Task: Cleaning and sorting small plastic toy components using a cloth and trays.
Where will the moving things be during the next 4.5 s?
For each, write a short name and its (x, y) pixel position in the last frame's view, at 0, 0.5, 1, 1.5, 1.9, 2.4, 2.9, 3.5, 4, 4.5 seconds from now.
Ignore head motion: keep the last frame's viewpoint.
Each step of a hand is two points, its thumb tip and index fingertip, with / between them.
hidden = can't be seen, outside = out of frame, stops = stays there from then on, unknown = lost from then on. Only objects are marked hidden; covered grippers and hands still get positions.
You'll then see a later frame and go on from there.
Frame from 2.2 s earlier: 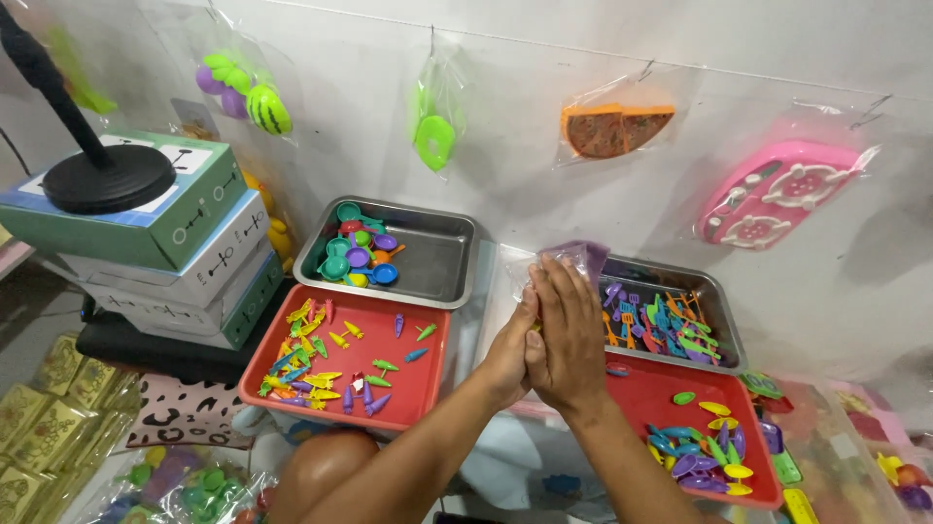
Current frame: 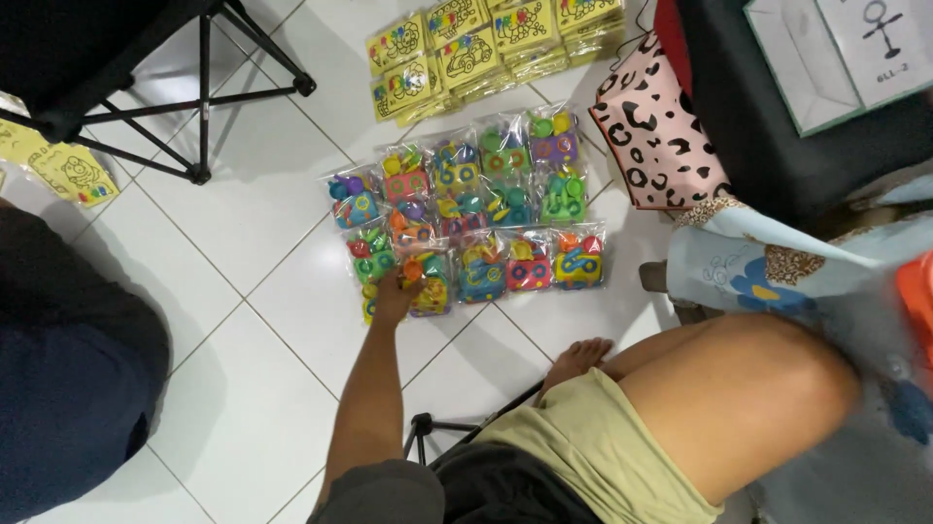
clear bag of colorful toys: (426, 284) (426, 293) (474, 307) hidden hidden hidden hidden hidden hidden hidden
left hand: (424, 282)/(412, 269) (426, 293)/(404, 283) (454, 217)/(448, 209) outside outside outside outside outside outside outside

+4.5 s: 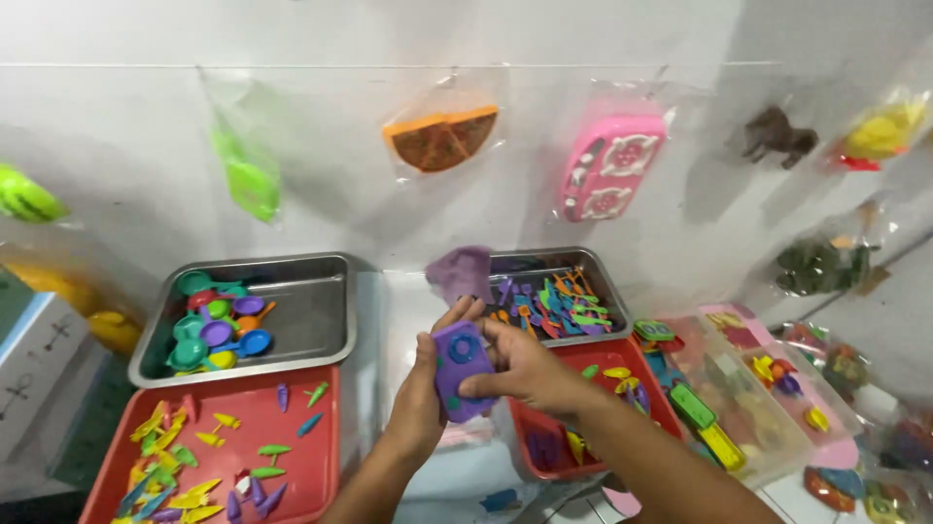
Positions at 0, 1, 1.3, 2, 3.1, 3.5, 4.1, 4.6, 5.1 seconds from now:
purple cloth: (461, 272) (472, 300) (392, 355) (404, 373) (431, 380) (448, 360) (502, 334) (490, 345) (486, 346)
purple toy stove: (464, 370) (408, 347) (423, 337) (407, 336) (402, 352) (428, 354) (481, 342) (463, 353) (458, 330)
left hand: (420, 337)/(463, 303) (364, 311)/(423, 289) (390, 326)/(441, 299) (374, 319)/(424, 289) (354, 321)/(417, 290) (390, 320)/(452, 302) (460, 345)/(472, 325) (453, 338)/(472, 320) (435, 334)/(451, 318)
right hand: (474, 393)/(460, 342) (479, 308)/(479, 299) (422, 382)/(405, 338) (426, 392)/(418, 357) (443, 398)/(438, 371) (462, 383)/(457, 344) (509, 350)/(518, 311) (496, 355)/(493, 322) (502, 344)/(509, 331)

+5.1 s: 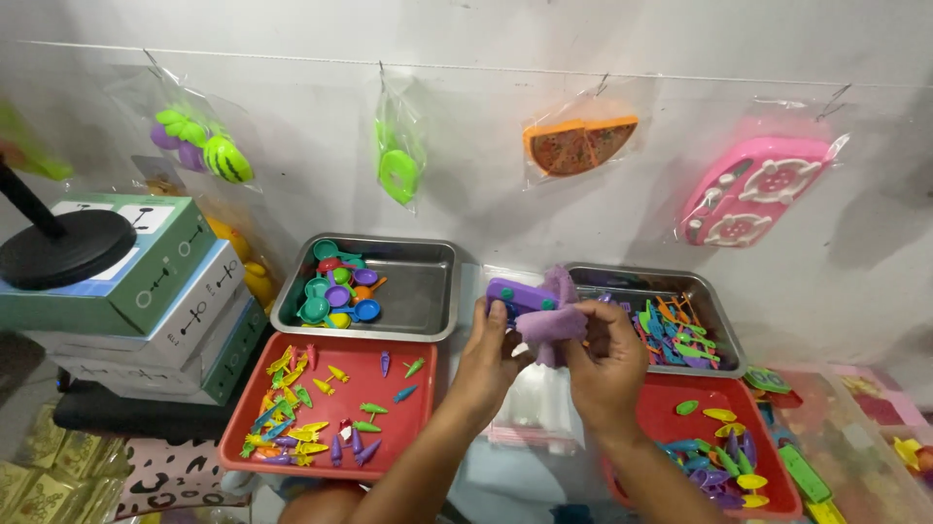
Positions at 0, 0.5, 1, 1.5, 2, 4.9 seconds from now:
purple cloth: (553, 320) (574, 307) (534, 342) (534, 341) (493, 353) hidden
purple toy stove: (520, 301) (518, 324) (511, 320) (479, 327) (484, 323) (530, 378)
left hand: (496, 303)/(511, 288) (501, 305)/(523, 302) (513, 316)/(520, 302) (456, 300)/(478, 283) (478, 316)/(513, 289) unknown
right hand: (565, 319)/(574, 307) (582, 308)/(570, 298) (522, 350)/(529, 313) (556, 346)/(555, 312) (509, 370)/(504, 328) (848, 427)/(857, 424)

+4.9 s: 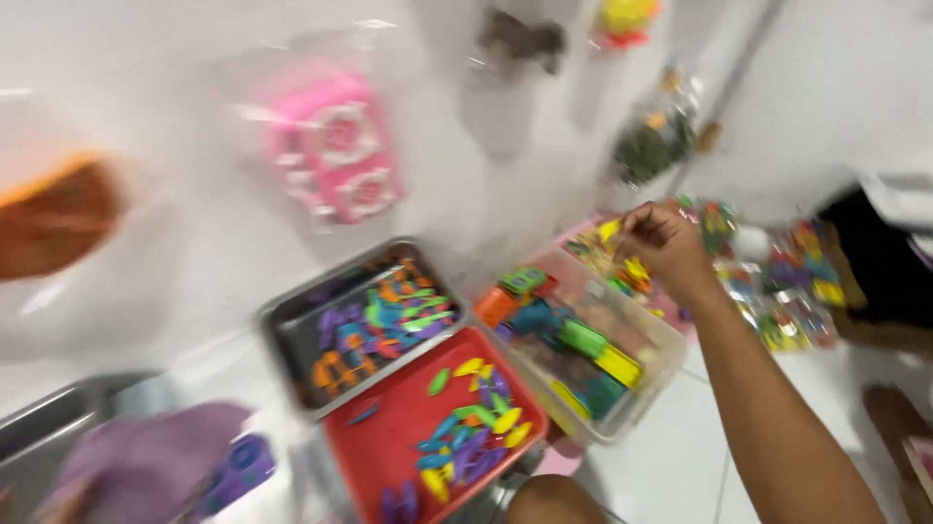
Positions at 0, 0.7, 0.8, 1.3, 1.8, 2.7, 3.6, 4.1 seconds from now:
purple cloth: hidden (164, 490) (113, 511) outside outside (131, 474) (164, 506) (199, 517)
small yellow toy pot: (611, 230) (209, 485) (202, 475) (178, 511) (192, 481) (187, 497) (213, 464) (192, 510)
right hand: (630, 245)/(636, 236) outside/(161, 473) outside/(144, 463) outside/(135, 497) outside/(158, 468) outside/(141, 492) (227, 488)/(185, 474) outside/(145, 500)

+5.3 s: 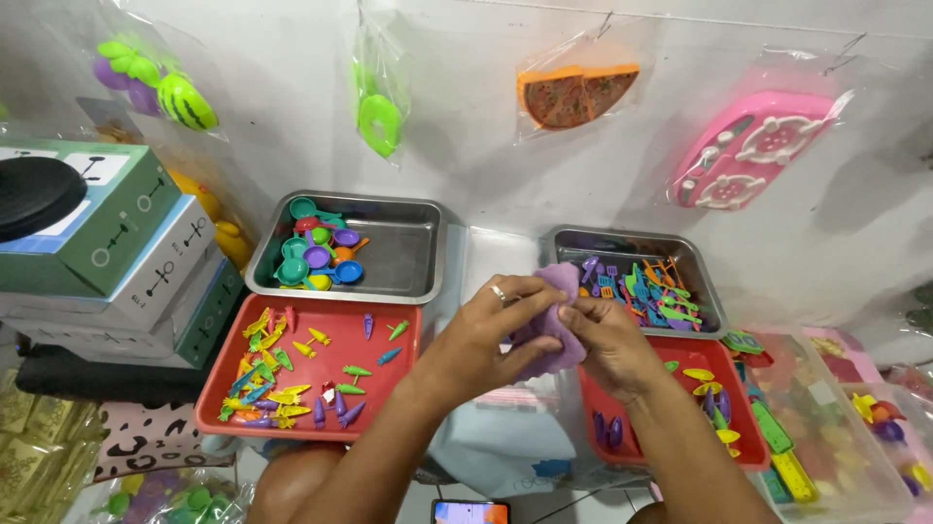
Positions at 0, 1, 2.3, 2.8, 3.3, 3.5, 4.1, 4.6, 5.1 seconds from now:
purple cloth: (553, 320) (532, 332) (469, 276) (477, 276) (487, 280) (486, 280) (487, 281) (515, 292) (556, 326)
small yellow toy pot: hidden (526, 317) (539, 340) stops
green toy utensil set: (678, 307) (678, 307) (678, 307) (678, 307) (751, 275) (752, 275) (752, 269) (742, 252) (581, 304)
left hand: (554, 337)/(558, 297) (507, 301)/(519, 307) (448, 250)/(451, 244) (428, 248)/(455, 244) (441, 248)/(466, 248) (441, 249)/(467, 249) (460, 257)/(473, 256) (475, 264)/(506, 265) (514, 279)/(551, 289)
right hand: (565, 309)/(559, 320) (516, 334)/(513, 325) (654, 288)/(663, 278) (715, 304)/(709, 295) (699, 305)/(699, 297) (700, 306)/(707, 299) (712, 294)/(712, 293) (709, 277)/(706, 276) (591, 292)/(587, 298)

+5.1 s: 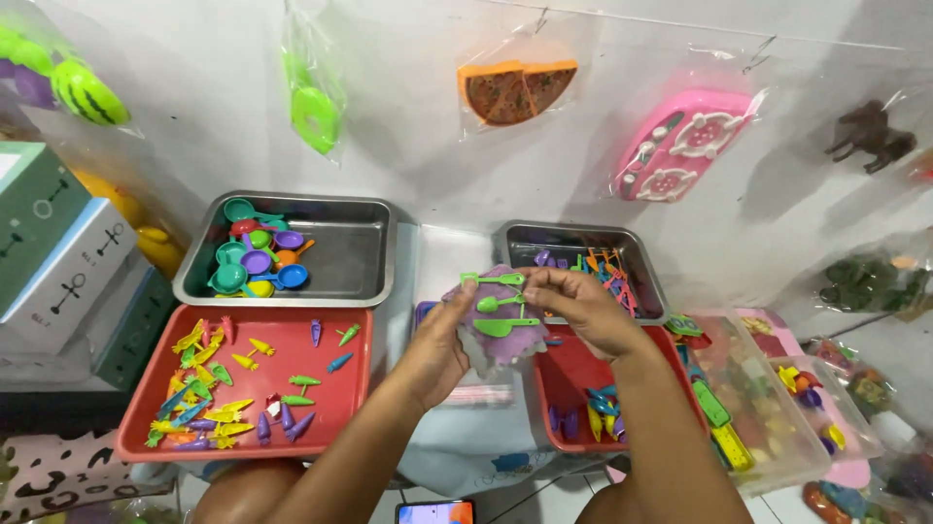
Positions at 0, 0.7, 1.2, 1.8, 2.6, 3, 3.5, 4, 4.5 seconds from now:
purple cloth: (501, 323) (505, 297) (488, 301) (522, 279) (521, 284) (516, 303) (514, 297) (522, 286) (516, 283)
green toy utensil set: (500, 303) (494, 306) (467, 322) (506, 275) (509, 271) (509, 284) (509, 282) (523, 272) (519, 269)
left hand: (458, 278)/(496, 286) (449, 277)/(471, 268) (449, 287)/(464, 281) (501, 324)/(492, 280) (470, 311)/(481, 277) (496, 313)/(487, 292) (496, 316)/(492, 288) (503, 324)/(489, 285) (486, 304)/(492, 311)
right hand: (535, 288)/(531, 294) (554, 261)/(534, 273) (495, 311)/(501, 304) (520, 274)/(528, 274) (496, 286)/(511, 279) (494, 281)/(504, 293) (492, 284)/(504, 285) (501, 278)/(511, 268) (503, 280)/(514, 266)

